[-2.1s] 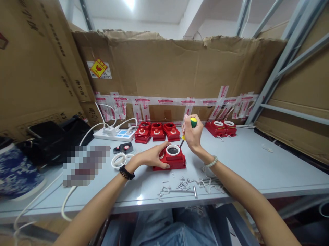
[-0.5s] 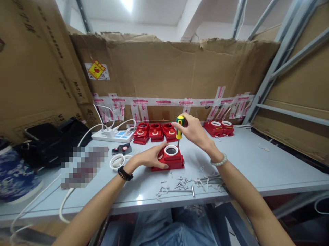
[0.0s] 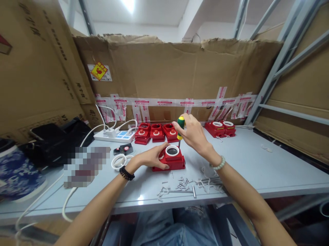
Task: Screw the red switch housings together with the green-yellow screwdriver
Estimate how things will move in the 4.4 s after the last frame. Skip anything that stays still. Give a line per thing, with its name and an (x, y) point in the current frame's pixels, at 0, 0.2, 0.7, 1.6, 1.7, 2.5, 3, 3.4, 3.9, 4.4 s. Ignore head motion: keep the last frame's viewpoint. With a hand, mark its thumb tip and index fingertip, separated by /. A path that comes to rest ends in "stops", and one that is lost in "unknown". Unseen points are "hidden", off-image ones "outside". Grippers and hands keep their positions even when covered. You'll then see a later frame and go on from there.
right hand: (176, 122)/(179, 121) (178, 122)/(178, 114) (178, 122)/(177, 113) (174, 123)/(177, 119) (177, 122)/(178, 116) (178, 123)/(180, 119) (181, 125)/(179, 114) (181, 123)/(181, 113) (182, 125)/(181, 114) (182, 126)/(183, 120)

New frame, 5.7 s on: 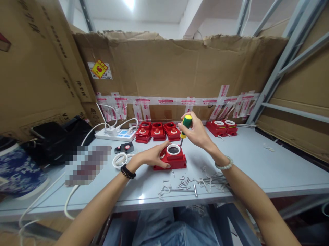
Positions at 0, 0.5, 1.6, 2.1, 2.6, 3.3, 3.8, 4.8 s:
green-yellow screwdriver: (185, 130) (185, 137) (181, 142) (183, 140) (184, 141) (184, 141) (184, 141) (182, 155)
right hand: (180, 124)/(182, 120) (181, 143)/(187, 145) (181, 150)/(185, 146) (181, 147)/(187, 144) (183, 149)/(182, 148) (183, 150)/(182, 148) (183, 149)/(183, 148) (177, 166)/(183, 162)

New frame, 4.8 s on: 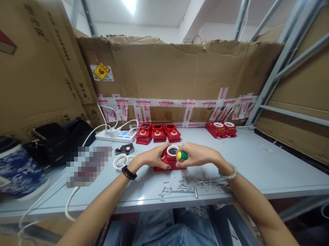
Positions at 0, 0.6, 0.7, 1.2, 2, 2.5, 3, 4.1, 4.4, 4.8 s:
green-yellow screwdriver: (182, 156) (190, 136) (191, 136) (189, 141) (188, 140) (184, 141) (184, 139) (185, 140) (186, 141) (183, 140)
left hand: (170, 168)/(174, 149) (169, 167)/(172, 140) (170, 168)/(173, 140) (176, 162)/(169, 146) (172, 167)/(175, 141) stops
right hand: (178, 167)/(183, 163) (193, 117)/(194, 129) (192, 117)/(194, 130) (188, 121)/(191, 132) (186, 122)/(189, 132) (181, 125)/(182, 134) (180, 126)/(188, 132) (181, 130)/(185, 132) (178, 132)/(184, 129) (177, 135)/(180, 131)

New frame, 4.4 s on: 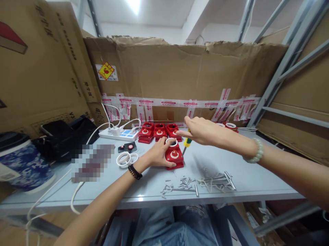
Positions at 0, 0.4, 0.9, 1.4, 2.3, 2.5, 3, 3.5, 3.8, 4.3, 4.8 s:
green-yellow screwdriver: (188, 140) (185, 140) (186, 139) (188, 139) (188, 139) (189, 139) (189, 139) (189, 139) (187, 139) (195, 141) (201, 146)
right hand: (181, 131)/(186, 128) (180, 134)/(183, 131) (183, 130)/(181, 131) (184, 135)/(183, 128) (186, 132)/(183, 129) (183, 131)/(186, 131) (186, 134)/(184, 128) (182, 129)/(189, 124) (186, 136)/(185, 131) (189, 129)/(188, 129) (188, 134)/(187, 135)

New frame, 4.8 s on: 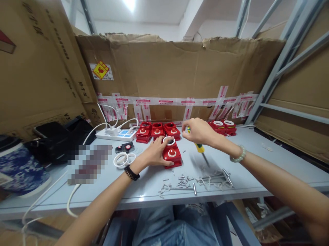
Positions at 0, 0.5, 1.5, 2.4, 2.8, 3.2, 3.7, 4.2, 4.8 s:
green-yellow screwdriver: (198, 145) (195, 154) (205, 173) (187, 138) (186, 139) (187, 138) (185, 139) (183, 140) (182, 140)
left hand: (172, 165)/(174, 139) (169, 162)/(170, 137) (166, 160)/(167, 139) (172, 162)/(171, 144) stops
right hand: (185, 133)/(184, 134) (180, 153)/(177, 150) (184, 172)/(183, 170) (182, 121)/(185, 129) (180, 122)/(183, 130) (182, 121)/(183, 129) (174, 123)/(187, 128) (178, 133)/(178, 131) (178, 137)/(176, 133)

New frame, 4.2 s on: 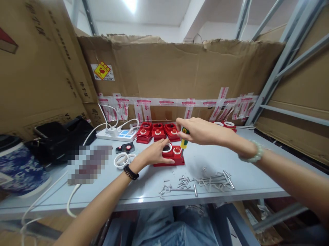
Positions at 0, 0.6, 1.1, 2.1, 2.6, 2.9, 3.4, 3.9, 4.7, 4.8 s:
right hand: (179, 134)/(179, 131) (179, 137)/(177, 134) (179, 135)/(182, 134) (179, 128)/(180, 125) (184, 132)/(184, 121) (182, 127)/(189, 122) (183, 129)/(188, 127) (185, 129)/(188, 124) (180, 129)/(185, 122) (181, 131)/(186, 122)

